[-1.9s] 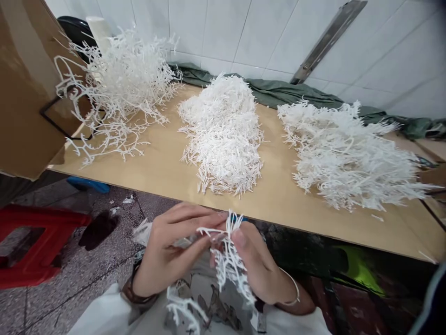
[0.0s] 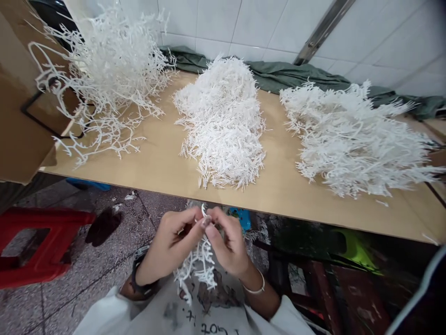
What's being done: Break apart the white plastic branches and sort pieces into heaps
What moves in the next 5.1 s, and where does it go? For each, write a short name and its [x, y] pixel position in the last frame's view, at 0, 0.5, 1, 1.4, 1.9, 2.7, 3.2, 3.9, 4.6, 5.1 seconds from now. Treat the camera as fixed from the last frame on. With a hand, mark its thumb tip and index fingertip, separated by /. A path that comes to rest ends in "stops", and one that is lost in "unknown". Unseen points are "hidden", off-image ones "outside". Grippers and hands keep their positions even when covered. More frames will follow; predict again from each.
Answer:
white plastic branch: [198, 259] [143, 270] [192, 236] [205, 252] [218, 245] [212, 294] [201, 250] [198, 238] [210, 234] [192, 213]
left hand: [205, 220]/[196, 236] [166, 228]/[168, 246] [195, 196]/[195, 211] [197, 200]/[193, 224] [197, 201]/[196, 228] [215, 277]/[187, 272] [182, 221]/[185, 248] [209, 222]/[194, 243] [208, 219]/[205, 240] [182, 201]/[179, 227]
right hand: [209, 230]/[210, 233] [326, 219]/[294, 240] [216, 201]/[212, 201] [204, 220]/[214, 238] [252, 200]/[243, 228] [235, 257]/[234, 266] [279, 221]/[272, 241] [205, 232]/[212, 228] [225, 203]/[223, 222] [258, 162]/[261, 148]

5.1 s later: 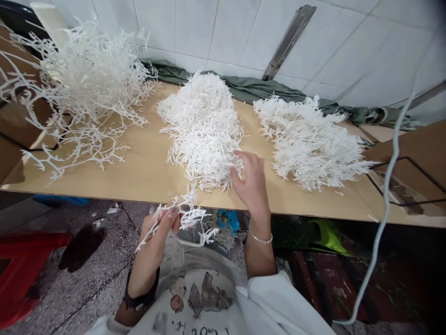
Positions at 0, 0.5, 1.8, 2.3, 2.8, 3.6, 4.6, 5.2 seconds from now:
white plastic branch: [183, 219] [188, 215] [190, 249] [192, 260] [198, 235] [184, 282] [191, 238] [168, 231]
left hand: [172, 208]/[170, 234] [185, 205]/[182, 229] [175, 209]/[174, 237] [166, 213]/[173, 244] [183, 228]/[194, 226] [209, 268]/[184, 298] [178, 197]/[197, 182] [149, 192]/[170, 180]
right hand: [239, 166]/[241, 153] [196, 206]/[187, 193] [216, 217]/[215, 241] unknown

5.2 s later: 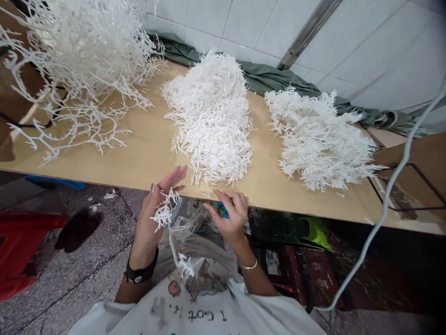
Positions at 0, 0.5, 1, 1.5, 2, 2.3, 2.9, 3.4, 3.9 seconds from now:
white plastic branch: [173, 223] [144, 248] [161, 236] [206, 230] [181, 224] [160, 220] [200, 214] [217, 204] [220, 212]
left hand: [153, 181]/[176, 170] [127, 196]/[164, 191] [128, 189]/[166, 176] [212, 192]/[241, 189] [157, 164]/[175, 151] [124, 156]/[154, 180] [188, 175]/[221, 182] [225, 200]/[213, 155] [214, 190]/[223, 186]
right hand: [207, 202]/[213, 193] [241, 163]/[238, 149] [220, 219]/[214, 217] [214, 203]/[210, 211] [242, 243]/[241, 248] [295, 195]/[272, 214] [191, 212]/[192, 206] [227, 194]/[221, 199] [247, 188]/[240, 206]

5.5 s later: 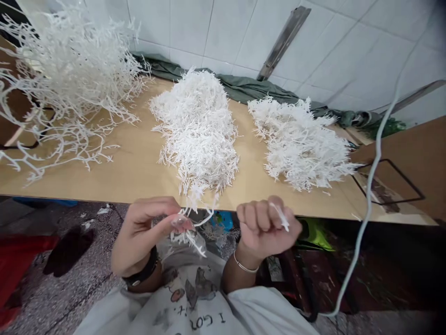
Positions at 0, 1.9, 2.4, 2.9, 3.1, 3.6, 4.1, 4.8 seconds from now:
white plastic branch: [188, 231] [236, 236] [224, 249] [216, 237] [217, 247] [227, 263] [206, 247] [196, 253]
left hand: [177, 223]/[186, 238] [244, 215]/[236, 211] [240, 222]/[224, 245] [225, 209]/[217, 231] [226, 211]/[217, 237] [237, 230]/[225, 271] [200, 202]/[204, 237] [212, 217]/[196, 250]

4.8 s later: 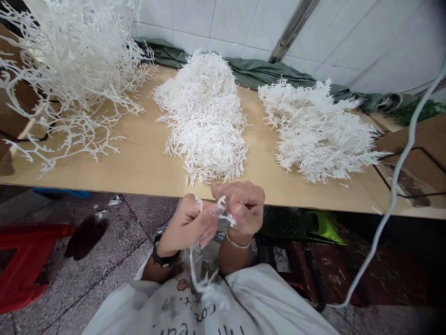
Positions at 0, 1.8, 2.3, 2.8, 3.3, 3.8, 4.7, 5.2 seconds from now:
white plastic branch: [206, 242] hidden [189, 229] [190, 217] [197, 217] [181, 204] [175, 208] [182, 231]
bushy white plastic branch: hidden [373, 154] [327, 146] hidden hidden hidden hidden hidden
right hand: [227, 209]/[229, 219] [331, 179]/[330, 176] [291, 156]/[316, 150] unknown

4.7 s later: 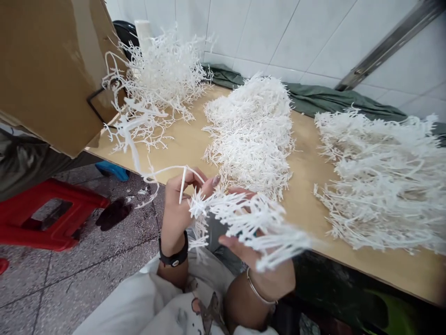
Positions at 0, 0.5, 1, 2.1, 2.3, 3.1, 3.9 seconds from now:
white plastic branch: [209, 205] [210, 229] [217, 225] [208, 239] [217, 236] [234, 236] [265, 240]
left hand: [215, 182]/[205, 195] [226, 188]/[228, 206] [251, 206]/[247, 231] [233, 210]/[208, 214] [232, 198]/[211, 218] [240, 198]/[243, 204] [267, 222]/[274, 225]
right hand: [225, 238]/[228, 196] [250, 216]/[249, 210] [284, 227]/[253, 168] [238, 202]/[237, 224] [235, 198]/[239, 219] [251, 184]/[250, 215] [339, 180]/[308, 199]

